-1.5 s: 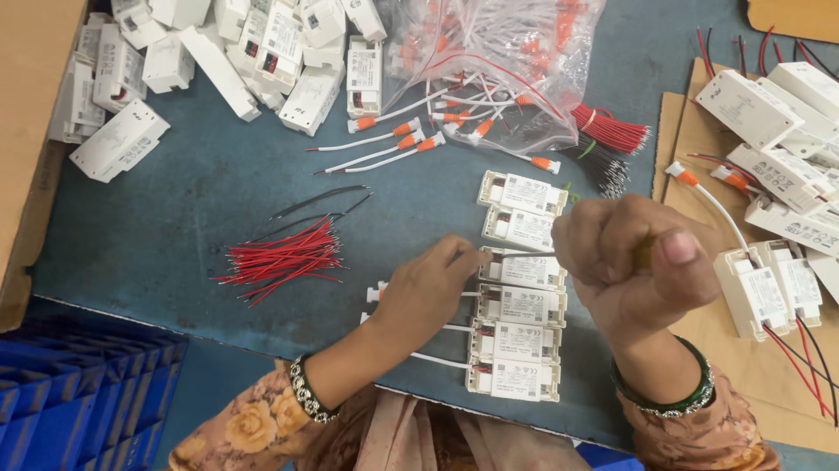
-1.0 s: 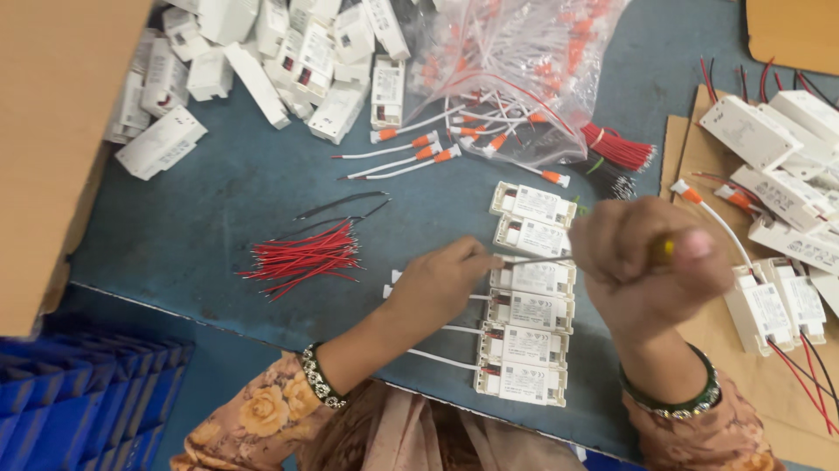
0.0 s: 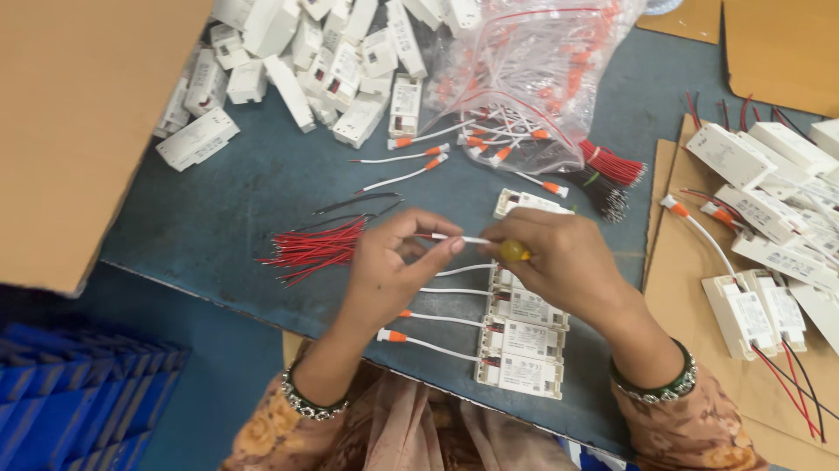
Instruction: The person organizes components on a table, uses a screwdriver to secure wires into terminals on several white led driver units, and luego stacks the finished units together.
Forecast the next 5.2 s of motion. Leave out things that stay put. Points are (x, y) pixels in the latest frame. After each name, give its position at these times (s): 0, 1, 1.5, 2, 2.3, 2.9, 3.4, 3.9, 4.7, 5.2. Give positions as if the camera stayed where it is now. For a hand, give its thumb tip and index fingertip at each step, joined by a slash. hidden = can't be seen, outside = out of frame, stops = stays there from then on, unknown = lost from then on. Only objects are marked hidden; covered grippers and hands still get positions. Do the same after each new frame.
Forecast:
yellow-handled screwdriver: (514, 251) (542, 261) (542, 256) (572, 252) (547, 263) (575, 250) (550, 262) (664, 217) (691, 215) (680, 224)
white LED driver: (528, 238) (528, 238) (528, 238) (528, 238) (528, 238) (528, 238) (528, 238) (528, 238) (551, 260) (548, 257)
white cable with orange connector: (461, 239) (448, 261) (436, 291) (415, 289) (429, 303) (424, 303) (437, 294) (422, 264) (462, 251) (454, 248)
left hand: (459, 244)/(456, 228) (447, 267)/(458, 256) (463, 280)/(462, 265) (446, 269)/(448, 268) (464, 291)/(456, 280) (463, 289)/(460, 280) (470, 281)/(469, 272) (486, 242)/(476, 242) (516, 250)/(508, 241) (512, 248)/(501, 245)
right hand: (493, 250)/(488, 236) (484, 269)/(482, 252) (487, 269)/(490, 264) (512, 259)/(515, 256) (496, 286)/(490, 271) (533, 248)/(532, 241) (501, 276)/(501, 267) (604, 212)/(606, 220) (815, 198)/(687, 234) (784, 208)/(672, 248)

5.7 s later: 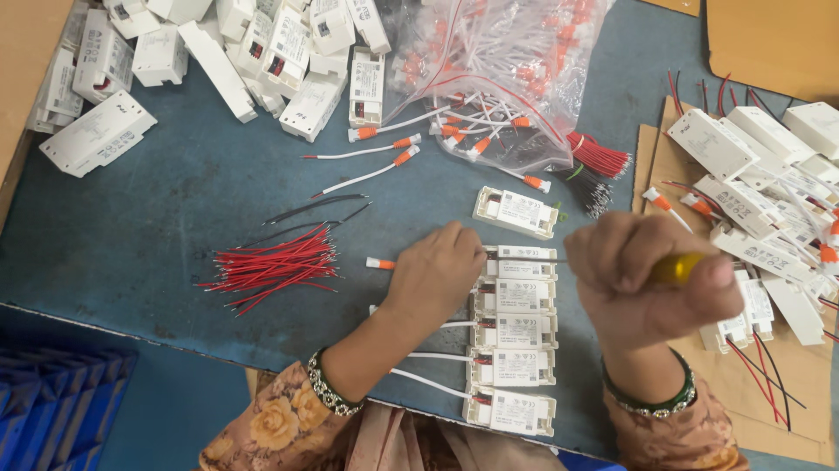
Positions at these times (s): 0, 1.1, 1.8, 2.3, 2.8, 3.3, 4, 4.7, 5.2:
yellow-handled screwdriver: (655, 267) (670, 268) (660, 264) (637, 265) (641, 266) (643, 266) (525, 238) (533, 226) (693, 223)
right hand: (736, 264)/(636, 290) (733, 261)/(651, 288) (731, 251)/(647, 283) (692, 254)/(619, 289) (693, 253)/(617, 285) (693, 253)/(621, 284) (503, 250)/(496, 238) (525, 231)/(506, 217) (802, 215)/(680, 258)

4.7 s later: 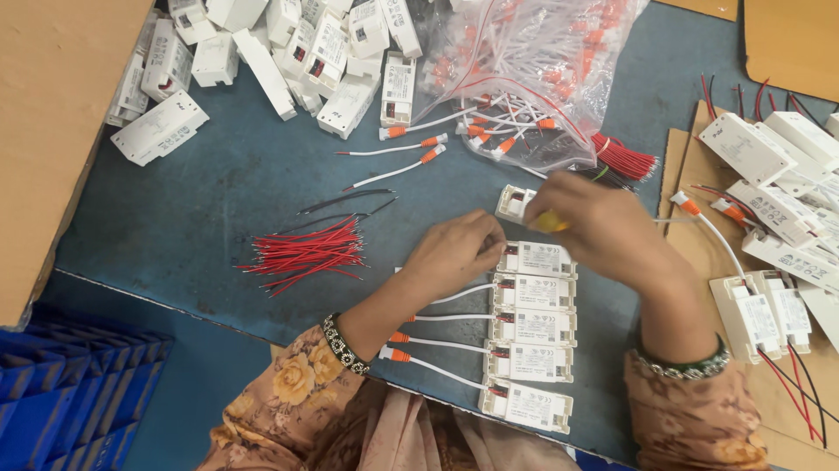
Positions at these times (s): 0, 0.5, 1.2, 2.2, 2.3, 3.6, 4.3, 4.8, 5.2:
yellow-handled screwdriver: (557, 221) (723, 221) (672, 248) (663, 259) (664, 260) (659, 255) (791, 281) (579, 220) (595, 225)
white cable with orange connector: (448, 260) (449, 260) (448, 264) (443, 254) (446, 254) (449, 246) (458, 244) stops
white cable with orange connector: (401, 169) (401, 169) (401, 169) (401, 169) (401, 169) (401, 169) (403, 169) (501, 196) (495, 236)
left hand: (502, 248)/(494, 241) (504, 247)/(495, 242) (503, 253)/(501, 246) (496, 260)/(501, 254) (490, 261)/(494, 254) (494, 257)/(497, 257) (455, 198)/(445, 183) (496, 206)/(490, 195) (425, 236)/(429, 229)
right hand: (549, 226)/(530, 211) outside/(708, 256) (758, 234)/(658, 270) (735, 246)/(644, 279) (737, 246)/(641, 280) (729, 243)/(637, 280) outside/(758, 301) (533, 223)/(540, 183) (560, 235)/(555, 221)

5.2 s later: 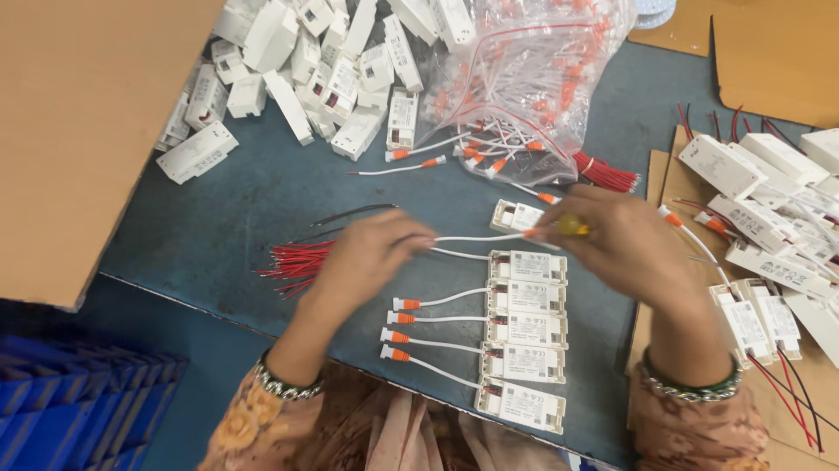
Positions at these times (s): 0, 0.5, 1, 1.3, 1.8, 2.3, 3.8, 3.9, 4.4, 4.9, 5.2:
yellow-handled screwdriver: (573, 226) (542, 239) (551, 243) (551, 245) (543, 243) (544, 235) (693, 226) (690, 229) (673, 239) (642, 267) (629, 278)
white LED driver: (522, 218) (522, 218) (522, 218) (522, 218) (522, 218) (522, 218) (532, 241) stops
white cable with orange connector: (485, 238) (454, 237) (454, 265) (451, 266) (458, 278) (450, 257) (443, 235) (442, 235) (443, 235) (449, 234) (450, 238)
left hand: (424, 240)/(428, 236) (411, 232)/(422, 213) (466, 263)/(473, 250) (468, 262)/(470, 250) (473, 283)/(479, 283) (473, 254)/(474, 249) (496, 233)/(487, 235) (496, 234)/(487, 235) (495, 232)/(488, 234) (498, 236)/(489, 240) (498, 240)/(490, 242)
right hand: (543, 237)/(538, 225) (508, 255)/(501, 249) (494, 257)/(493, 244) (492, 256)/(492, 246) (498, 272)/(496, 268) (492, 250)/(492, 246) (781, 213)/(682, 249) (774, 215)/(680, 249) (731, 227)/(664, 256) (678, 270)/(636, 284) (655, 286)/(624, 293)

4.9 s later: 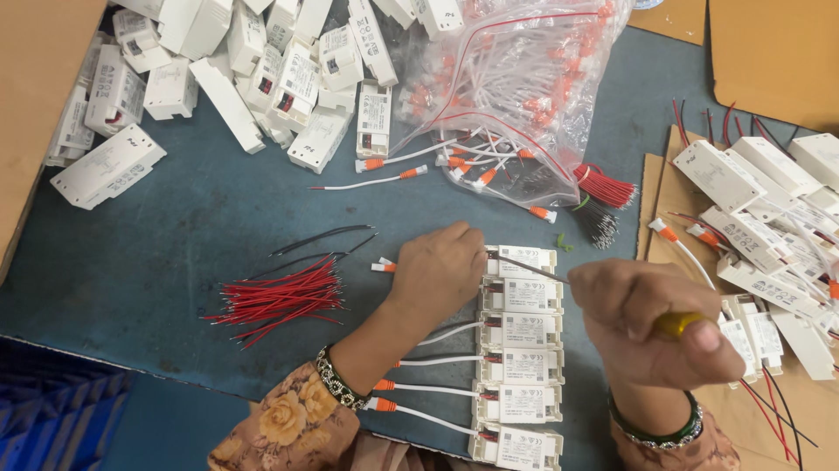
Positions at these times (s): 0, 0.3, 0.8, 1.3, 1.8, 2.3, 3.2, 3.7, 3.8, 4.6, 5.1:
yellow-handled screwdriver: (658, 318) (646, 333) (669, 303) (669, 300) (670, 297) (663, 306) (727, 300) (731, 296) (734, 295) stops
white cable with orange connector: (429, 259) (429, 261) (428, 256) (429, 258) (429, 258) (427, 258) (431, 254) (429, 254) (430, 253) (427, 254) (447, 249)
left hand: (482, 252)/(472, 257) (481, 254)/(473, 258) (490, 254)/(484, 248) (487, 247)/(480, 247) (489, 246)/(483, 246) (490, 249)/(483, 237) stops
right hand: (707, 333)/(647, 332) (682, 354)/(634, 342) (721, 310)/(651, 320) (727, 304)/(658, 313) (727, 287)/(651, 304) (691, 274)/(625, 296) (694, 278)/(631, 295) (698, 278)/(631, 297) stops

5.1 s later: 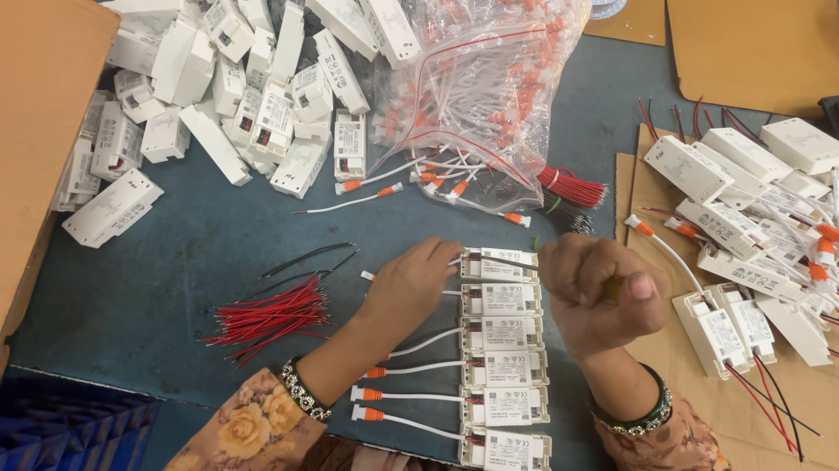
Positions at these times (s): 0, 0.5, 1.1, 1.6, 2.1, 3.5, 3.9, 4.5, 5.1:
yellow-handled screwdriver: (607, 285) (606, 291) (746, 446) outside outside stops
white LED driver: (501, 266) (501, 266) (501, 266) (501, 266) (499, 270) (542, 251) (502, 263) (436, 259) (466, 252)
white LED driver: (502, 300) (502, 300) (502, 300) (502, 300) (498, 301) (522, 269) (500, 290) (458, 274) (466, 272)
white LED driver: (502, 332) (502, 332) (502, 332) (502, 332) (499, 335) (498, 294) (487, 332) (448, 343) (463, 316)
white LED driver: (505, 368) (505, 368) (505, 368) (505, 368) (501, 363) (472, 295) (474, 342) (449, 360) (460, 336)
white LED driver: (506, 406) (506, 406) (506, 406) (506, 406) (500, 406) (443, 304) (462, 373) (447, 406) (457, 371)
white LED driver: (506, 450) (506, 450) (506, 450) (506, 450) (495, 444) (416, 318) (448, 405) (445, 444) (454, 412)
white cable with orange connector: (439, 290) (439, 290) (439, 290) (417, 298) (428, 314) (562, 346) (570, 368) (517, 303) (559, 310)
white cable with orange connector: (426, 266) (411, 256) (404, 256) (404, 256) (435, 286) (578, 329) (585, 354) (503, 260) (556, 271)
left hand: (451, 271)/(457, 252) (455, 265)/(455, 264) (455, 320)/(445, 242) (424, 397)/(432, 287) (407, 407)/(422, 334) (387, 323)/(426, 278) (428, 441)/(438, 371) (449, 459)/(405, 362) (420, 257)/(426, 214)
right hand: (644, 275)/(597, 300) (639, 275)/(595, 298) (795, 358)/(678, 352) (540, 330)/(556, 296) (498, 469)/(491, 439) (565, 280)/(562, 246) (530, 273)/(513, 244) (506, 260)/(495, 223) (547, 271)/(507, 228)

